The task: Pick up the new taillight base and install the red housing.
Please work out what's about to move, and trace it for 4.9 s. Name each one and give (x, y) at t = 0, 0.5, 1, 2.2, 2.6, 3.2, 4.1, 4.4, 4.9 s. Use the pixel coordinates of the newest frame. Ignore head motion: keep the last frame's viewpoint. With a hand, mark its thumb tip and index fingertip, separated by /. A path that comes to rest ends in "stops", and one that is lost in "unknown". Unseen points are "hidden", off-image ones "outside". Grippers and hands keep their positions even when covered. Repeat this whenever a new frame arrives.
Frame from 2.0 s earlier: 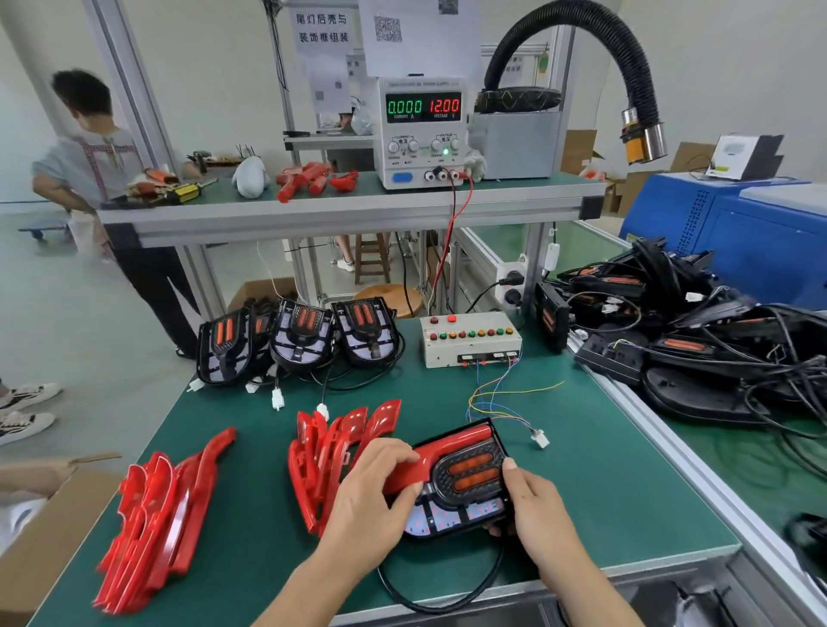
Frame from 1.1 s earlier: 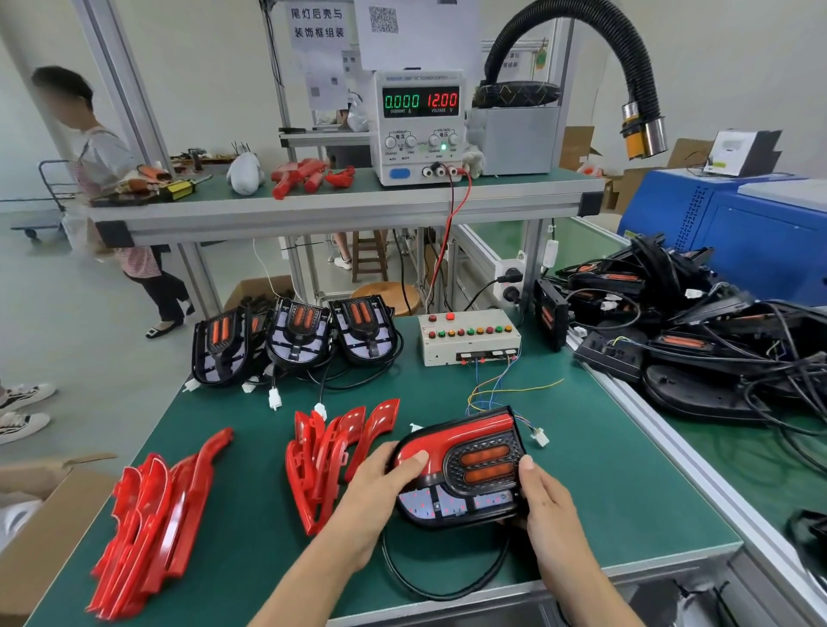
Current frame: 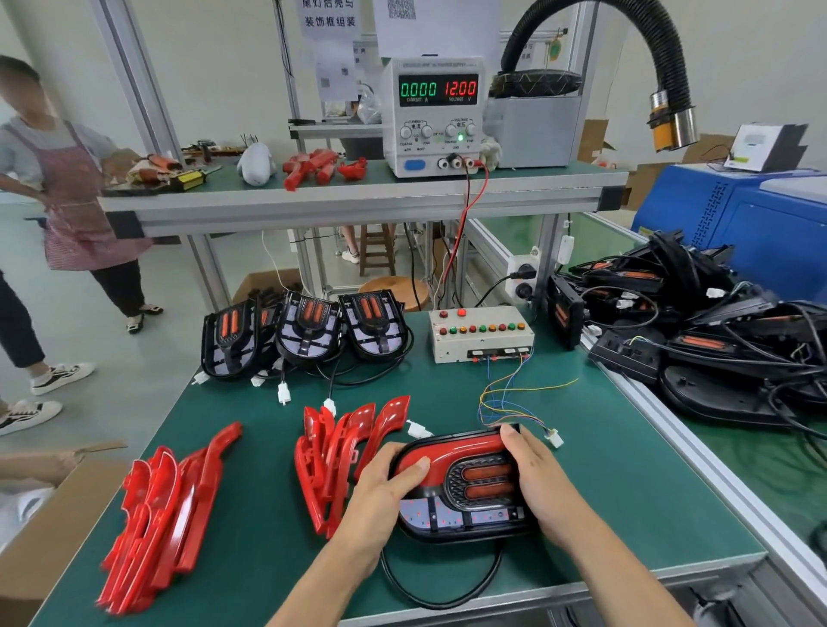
black taillight base: (465, 485) (462, 485) (464, 486) (474, 474) (479, 473) (485, 482) (487, 482) (477, 470) (483, 462)
curved red housing piece: (448, 451) (449, 451) (454, 449) (471, 431) (479, 429) (489, 438) (498, 444) (482, 426) (483, 418)
left hand: (429, 454)/(429, 442) (415, 440)/(425, 462) (418, 436)/(425, 465) (439, 427)/(439, 431) (459, 425)/(442, 418) (468, 433)/(458, 416) (467, 419)/(461, 417) (435, 408)/(436, 405) (428, 409)/(429, 411)
right hand: (500, 425)/(482, 444) (499, 422)/(480, 437) (503, 420)/(484, 432) (536, 436)/(506, 441) (542, 442)/(513, 447) (455, 399)/(456, 421) (467, 389)/(450, 403) (531, 443)/(506, 448) (547, 440)/(513, 439)

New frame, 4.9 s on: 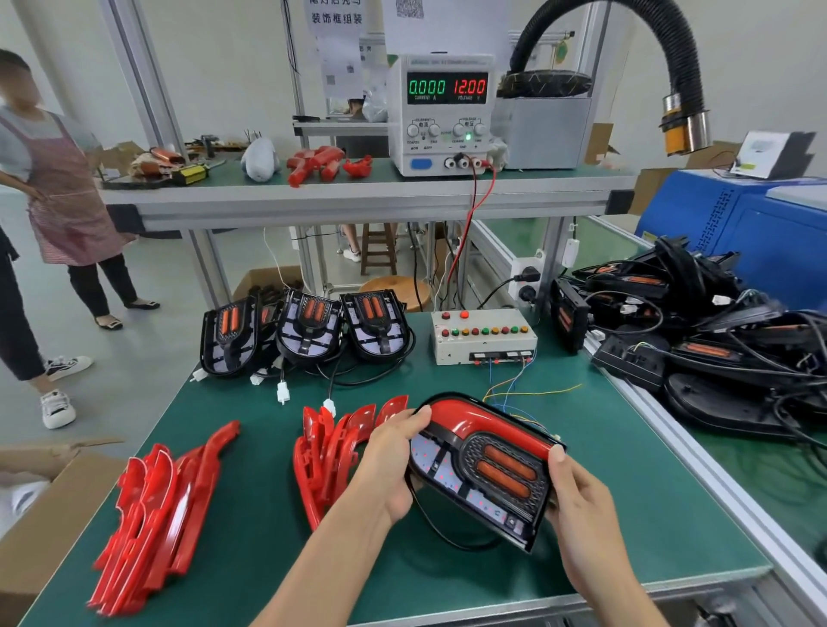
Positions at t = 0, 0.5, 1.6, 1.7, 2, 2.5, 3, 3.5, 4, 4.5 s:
black taillight base: (485, 468) (485, 483) (454, 501) (444, 505) (442, 508) (443, 509) (438, 508) (452, 507) stops
curved red housing piece: (486, 423) (482, 437) (485, 486) (478, 492) (477, 493) (475, 493) (472, 492) (479, 495) stops
curved red housing piece: (204, 490) (204, 490) (204, 490) (204, 490) (203, 499) (189, 492) (306, 390) (416, 475) (427, 475) (430, 472)
left hand: (429, 413)/(430, 414) (432, 431)/(438, 434) (261, 428)/(256, 435) (224, 430)/(209, 433) (214, 444)/(217, 433) (220, 435)/(219, 434) (316, 381)/(314, 382) (426, 459)/(417, 458) (430, 463)/(423, 470) (429, 462)/(423, 455)
right hand: (552, 447)/(516, 445) (544, 463)/(516, 472) (462, 512)/(487, 549) (452, 519)/(481, 561) (451, 520)/(484, 574) (447, 531)/(488, 583) (450, 515)/(480, 567) (461, 513)/(487, 556) stops

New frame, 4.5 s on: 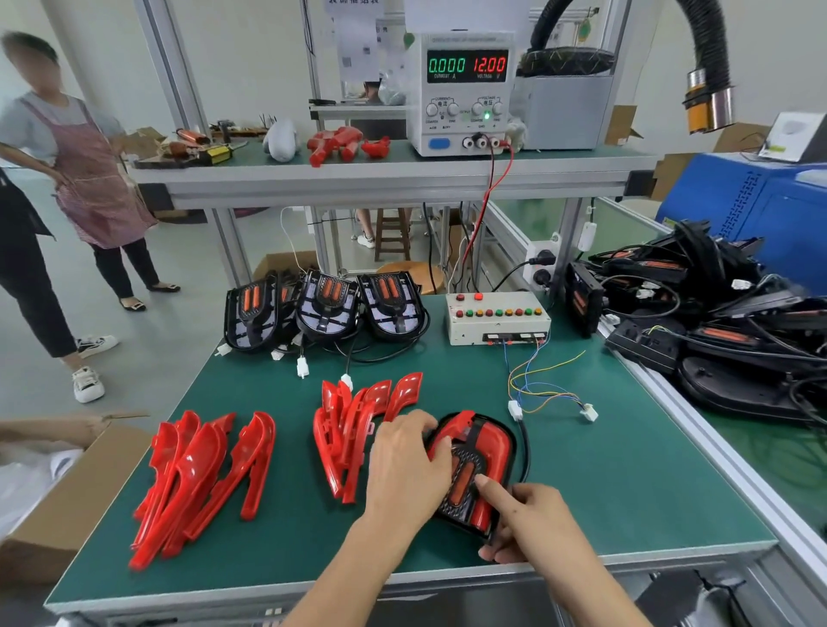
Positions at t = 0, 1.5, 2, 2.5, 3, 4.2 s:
curved red housing piece: (495, 464) (481, 503) stops
curved red housing piece: (443, 442) (461, 436) (462, 438) (470, 426) (461, 433) (457, 436)
left hand: (443, 431)/(437, 426) (413, 438)/(418, 426) (416, 441)/(420, 429) (385, 425)/(423, 430) (405, 428)/(421, 428) (407, 426)/(416, 429)
right hand: (474, 482)/(492, 522) (478, 437)/(498, 427) (479, 439)/(501, 428) (491, 435)/(501, 414) (478, 445)/(490, 419) (477, 444)/(489, 423)

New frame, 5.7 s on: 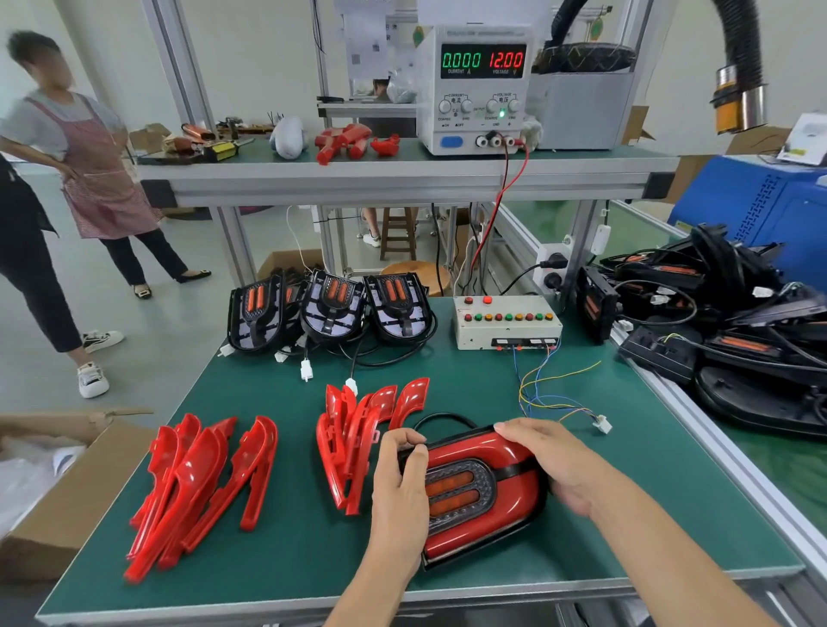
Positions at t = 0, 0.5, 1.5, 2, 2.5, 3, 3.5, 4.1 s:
black taillight base: (472, 494) (475, 494) (482, 487) stops
curved red housing piece: (492, 520) (495, 520) (502, 515) stops
left hand: (415, 447)/(425, 437) (418, 442)/(428, 440) (406, 448)/(428, 430) (407, 450)/(429, 436) (400, 449)/(425, 438) (396, 449)/(421, 436) (404, 440)/(421, 433) (410, 443)/(429, 438)
right hand: (491, 430)/(487, 442) (495, 428)/(486, 431) (512, 422)/(495, 426) (528, 422)/(504, 429) (511, 431)/(494, 435) (510, 429)/(493, 432) (512, 424)/(494, 430) (513, 429)/(501, 435)

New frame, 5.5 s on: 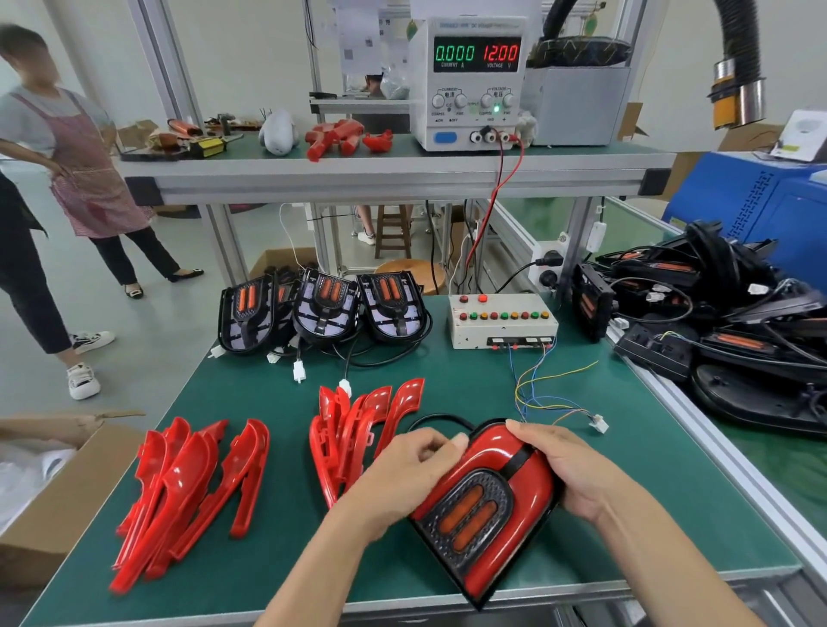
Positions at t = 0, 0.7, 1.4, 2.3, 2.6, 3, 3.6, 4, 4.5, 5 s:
black taillight base: (485, 504) (481, 502) (484, 500) (503, 482) (508, 492) (494, 480) (469, 466) (470, 467) (484, 457) (512, 463)
curved red housing piece: (518, 524) (518, 513) (521, 512) (539, 494) (544, 503) (530, 483) (497, 463) (497, 465) (512, 455) (538, 462)
curved red housing piece: (461, 465) (456, 465) (460, 464) (478, 442) (481, 452) (468, 449) (435, 454) (437, 455) (450, 444) (476, 448)
black taillight cable with white plug: hidden hidden hidden hidden hidden hidden hidden (545, 465) (554, 463) (626, 446)
left hand: (469, 434)/(461, 465) (481, 429)/(477, 456) (485, 430)/(481, 454) (462, 478)/(469, 488) (461, 487)/(476, 501) (457, 491)/(469, 505) (434, 492)/(448, 511) (439, 491)/(448, 509) (453, 482)/(464, 501) (486, 484)/(472, 503)
right hand: (501, 428)/(483, 443) (481, 418)/(471, 433) (490, 425)/(477, 441) (510, 404)/(507, 422) (515, 414)/(511, 436) (541, 393)/(516, 424) (525, 453)/(508, 423) (528, 464)/(552, 457) (562, 469)/(554, 473) (634, 467)/(618, 440)

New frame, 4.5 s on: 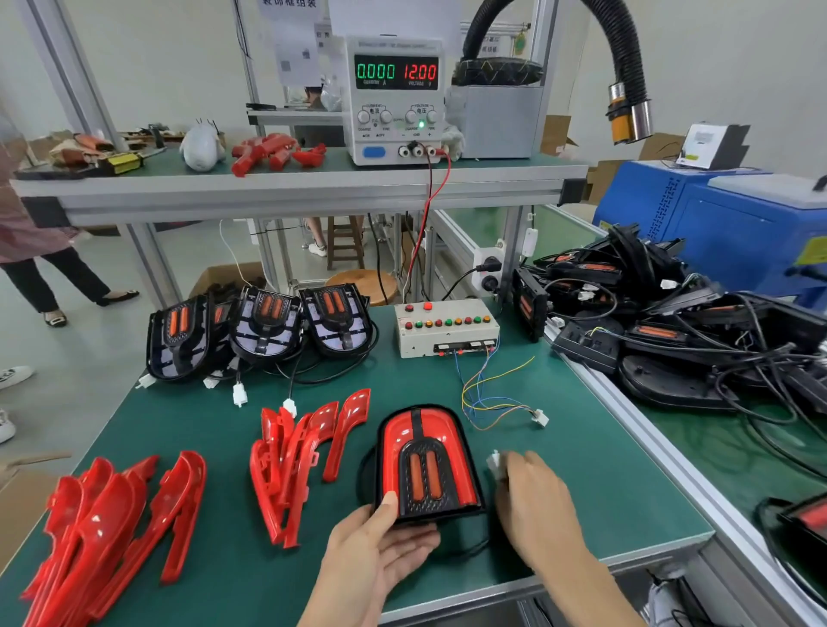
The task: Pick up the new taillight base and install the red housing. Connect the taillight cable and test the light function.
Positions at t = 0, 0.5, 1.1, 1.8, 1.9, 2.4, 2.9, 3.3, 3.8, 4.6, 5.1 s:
black taillight base: (428, 465) (455, 468) (448, 471) stops
curved red housing piece: (459, 459) (485, 463) (476, 476) stops
curved red housing piece: (393, 456) (422, 456) stops
white test connector with colored wires: (539, 418) (539, 418) (538, 415) (542, 421) (541, 422) (532, 420) (531, 418) (529, 422) (525, 432) (521, 436) (518, 436)
black taillight cable with white plug: (496, 463) (561, 439) (543, 437) (554, 430) (553, 430) (542, 432) (540, 431) (534, 434) (535, 443) (530, 448) (526, 446)
left hand: (398, 494)/(411, 512) (431, 492)/(419, 512) (528, 396)/(529, 396) (535, 419)/(538, 415) (532, 420)/(537, 415) (525, 417)/(533, 412) (526, 416)/(535, 415) (521, 422)/(527, 426) (516, 428)/(527, 427) (511, 434)/(511, 435) (489, 370)/(493, 369)
right hand: (504, 468)/(497, 473) (569, 458)/(554, 434) (549, 436)/(542, 436) (556, 435)/(555, 428) (555, 436)/(553, 428) (541, 444)/(537, 429) (543, 446)/(533, 419) (538, 449)/(532, 424) (529, 456)/(531, 445) (522, 459)/(525, 459) (529, 438)/(531, 433)

